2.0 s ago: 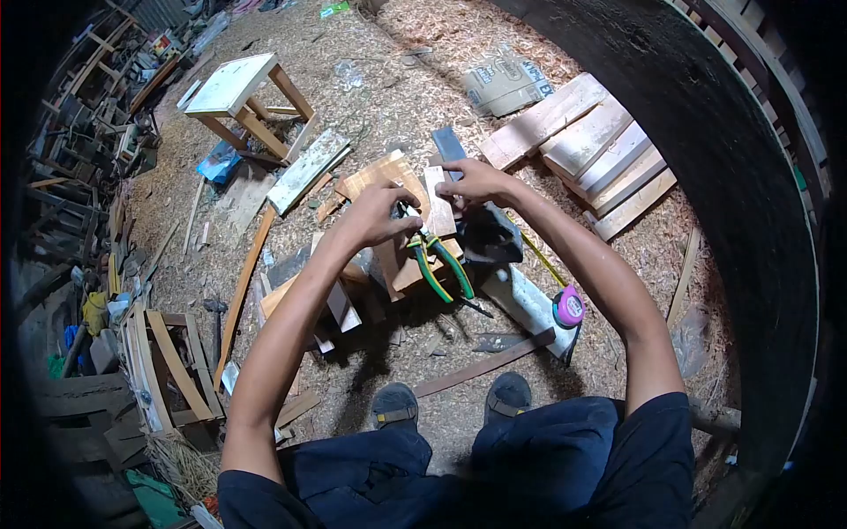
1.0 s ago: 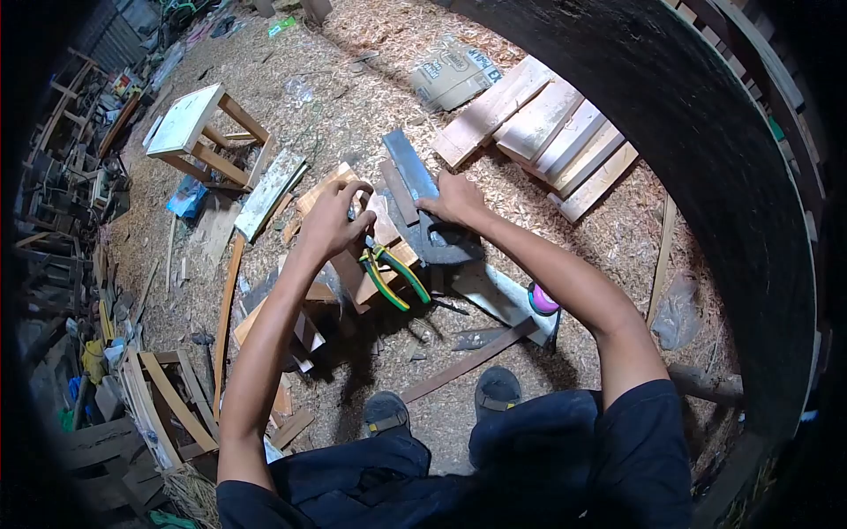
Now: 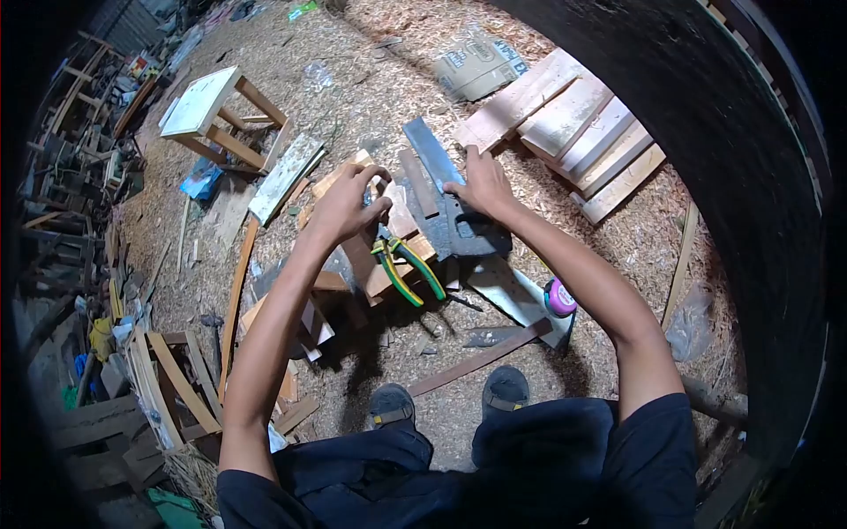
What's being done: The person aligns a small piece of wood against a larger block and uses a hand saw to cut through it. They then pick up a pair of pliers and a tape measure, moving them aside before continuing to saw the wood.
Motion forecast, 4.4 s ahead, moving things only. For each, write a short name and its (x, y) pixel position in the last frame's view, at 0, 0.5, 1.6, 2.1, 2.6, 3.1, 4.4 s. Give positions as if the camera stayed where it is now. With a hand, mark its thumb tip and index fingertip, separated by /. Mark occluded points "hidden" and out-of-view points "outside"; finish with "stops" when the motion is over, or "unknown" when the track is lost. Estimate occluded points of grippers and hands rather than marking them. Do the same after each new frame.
hand saw: (445, 185) (431, 198) stops
short dark wood strip: (418, 183) (411, 181) (245, 303) (269, 313) (302, 324) (305, 322) (312, 316)
left hand: (388, 203)/(384, 177) (363, 203)/(360, 186) (213, 267)/(188, 251) (240, 270)/(246, 258) (283, 281)/(285, 266) (280, 282)/(282, 265) (286, 273)/(285, 266)
right hand: (448, 188)/(470, 156) (419, 213)/(441, 200) (269, 335)/(297, 314) (284, 353)/(301, 323) (324, 357)/(333, 335) (324, 348)/(336, 328) (323, 339)/(335, 320)

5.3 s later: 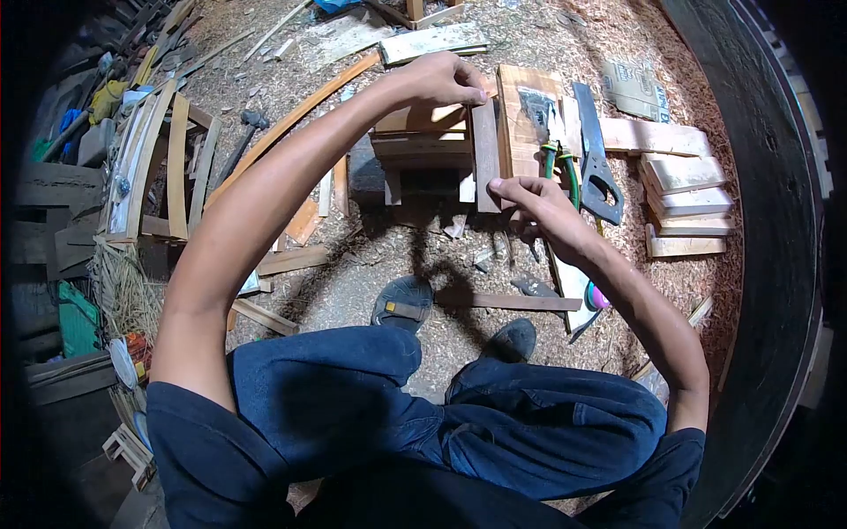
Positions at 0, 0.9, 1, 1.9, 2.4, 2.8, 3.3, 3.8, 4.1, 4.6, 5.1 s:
short dark wood strip: (486, 153) (484, 154) (485, 154) (486, 152) (481, 110) (465, 98) (466, 104) (469, 105) (473, 106) (477, 106) (481, 106)
small wooden block assembly with legs: (423, 148) (423, 148) (423, 148) (423, 151) (421, 157) (433, 159) (445, 169) stops
left hand: (488, 102)/(474, 97) (490, 103)/(477, 99) (492, 104)/(477, 100) (478, 102)/(467, 97) (449, 82)/(443, 89) (433, 86)/(427, 92) (426, 94)/(425, 100) (424, 96)/(419, 98) (432, 88)/(417, 90) (578, 126)/(565, 111) (604, 154)/(602, 139)
right hand: (490, 186)/(496, 203) (488, 185)/(488, 197) (488, 185)/(487, 197) (497, 173)/(492, 188) (522, 117)/(512, 146) (509, 95)/(500, 122) (512, 106)/(502, 119) (521, 110)/(515, 117) (529, 105)/(523, 112) (610, 133)/(603, 136) (599, 213)/(607, 190)

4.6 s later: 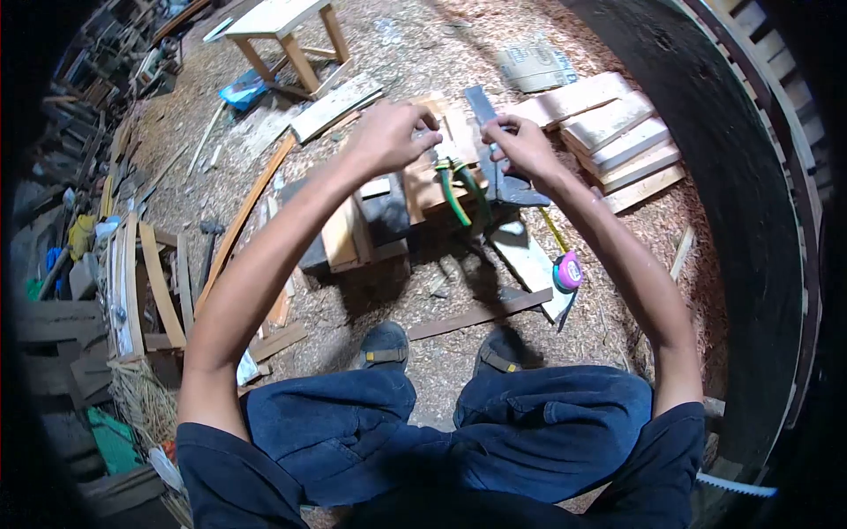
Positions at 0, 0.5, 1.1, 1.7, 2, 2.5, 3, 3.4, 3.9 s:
hand saw: (496, 152) (509, 148) (478, 102) (396, 167) (386, 192) (383, 198) (396, 202) (411, 224) (364, 211)
short dark wood strip: (355, 164) (358, 162) (368, 160) (370, 160) (376, 161) (379, 161) (377, 160) (356, 163) (333, 152)
left hand: (440, 140)/(429, 131) (494, 148)/(488, 135) (369, 111)/(363, 108) (360, 116)/(352, 135) (360, 126)/(351, 154) (363, 128)/(354, 156) (363, 130)/(356, 157) (336, 136)/(332, 162) (313, 118)/(316, 155)
right hand: (483, 128)/(485, 132) (524, 202)/(522, 177) (476, 135)/(487, 121) (402, 241)/(421, 264) (395, 265)/(408, 282) (390, 271)/(407, 287) (408, 272)/(408, 281) (460, 268)/(446, 298) (427, 273)/(418, 311)

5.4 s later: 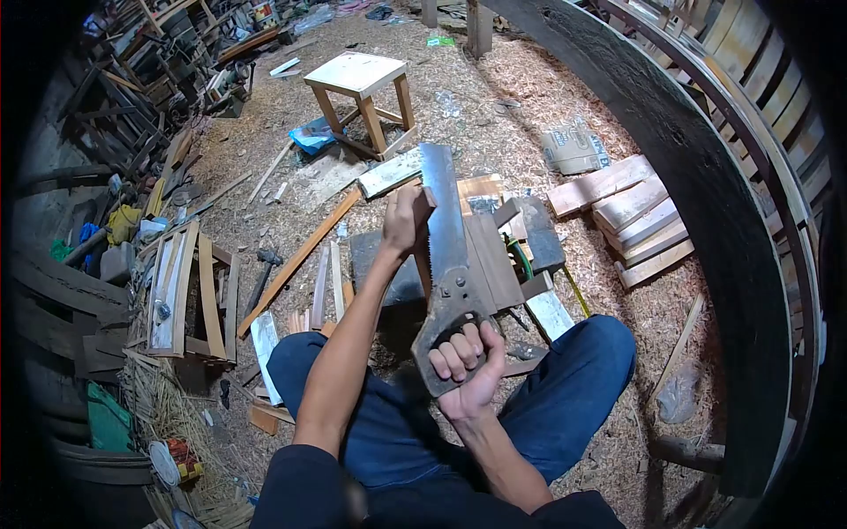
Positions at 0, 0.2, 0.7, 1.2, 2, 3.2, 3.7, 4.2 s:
hand saw: (450, 264) (439, 282) (428, 253) (342, 283) (335, 303) (540, 196) (560, 194) (570, 218)
short dark wood strip: (423, 204) (408, 196) (368, 185) (301, 278) (291, 313) (487, 217) (529, 201) (539, 221)
small wooden block assembly with legs: (479, 262) (471, 248) (383, 245) (303, 328) (295, 355) (289, 340) stops
green and yellow pliers: (516, 254) (516, 254) (516, 254) (516, 254) (516, 254) (502, 236) hidden hidden
left hand: (411, 184)/(422, 209) (389, 185)/(404, 208) (342, 167)/(348, 190) (289, 251)/(286, 279) (282, 298)/(278, 303) (473, 230)/(486, 206) (516, 208)/(525, 195) (525, 229)/(529, 213)
right hand: (486, 324)/(481, 356) (476, 342)/(471, 375) (469, 291)/(466, 330) (368, 318)/(370, 333) (347, 336)/(355, 346) (492, 243)/(525, 231) (524, 230)/(547, 220) (540, 250)/(555, 240)

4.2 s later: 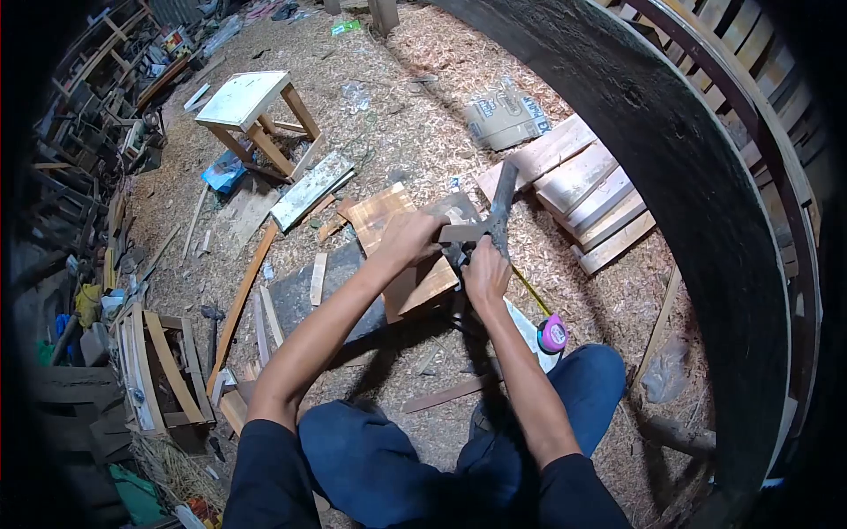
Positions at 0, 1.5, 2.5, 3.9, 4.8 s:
hand saw: (499, 218) (458, 297) (438, 296) (456, 317) (451, 314)
short dark wood strip: (457, 234) (450, 258) (444, 257) stops
left hand: (440, 249)/(443, 227) (437, 244)/(430, 237) (410, 222)/(400, 212) (413, 225)/(402, 209) (421, 236)/(419, 233)
right hand: (467, 265)/(484, 250) (467, 352)/(477, 365) (434, 354)/(440, 365) (460, 370)/(463, 374) (454, 371)/(458, 378)

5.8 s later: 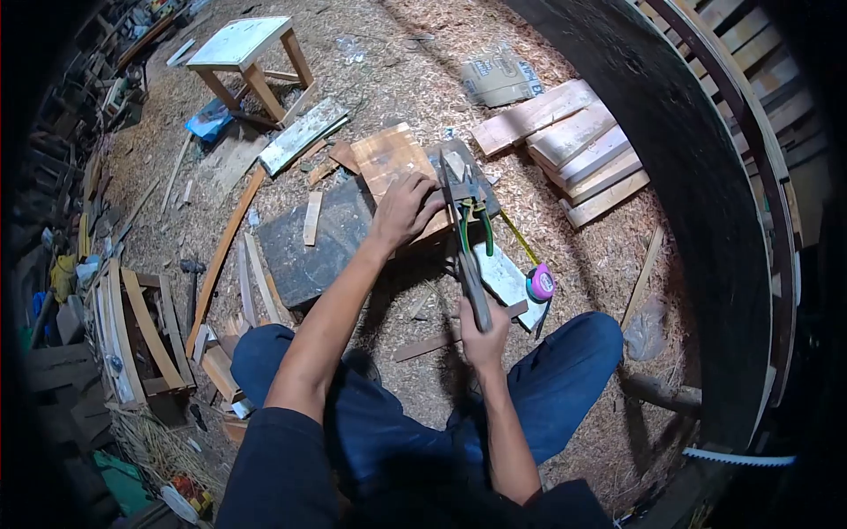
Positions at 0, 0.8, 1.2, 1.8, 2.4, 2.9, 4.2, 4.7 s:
right hand: (464, 300)/(466, 307) (465, 311)/(466, 316) (459, 296)/(465, 315) (461, 312)/(464, 321) (460, 283)/(465, 301) (463, 316)/(464, 325) (467, 298)/(468, 304) (464, 302)/(464, 314)

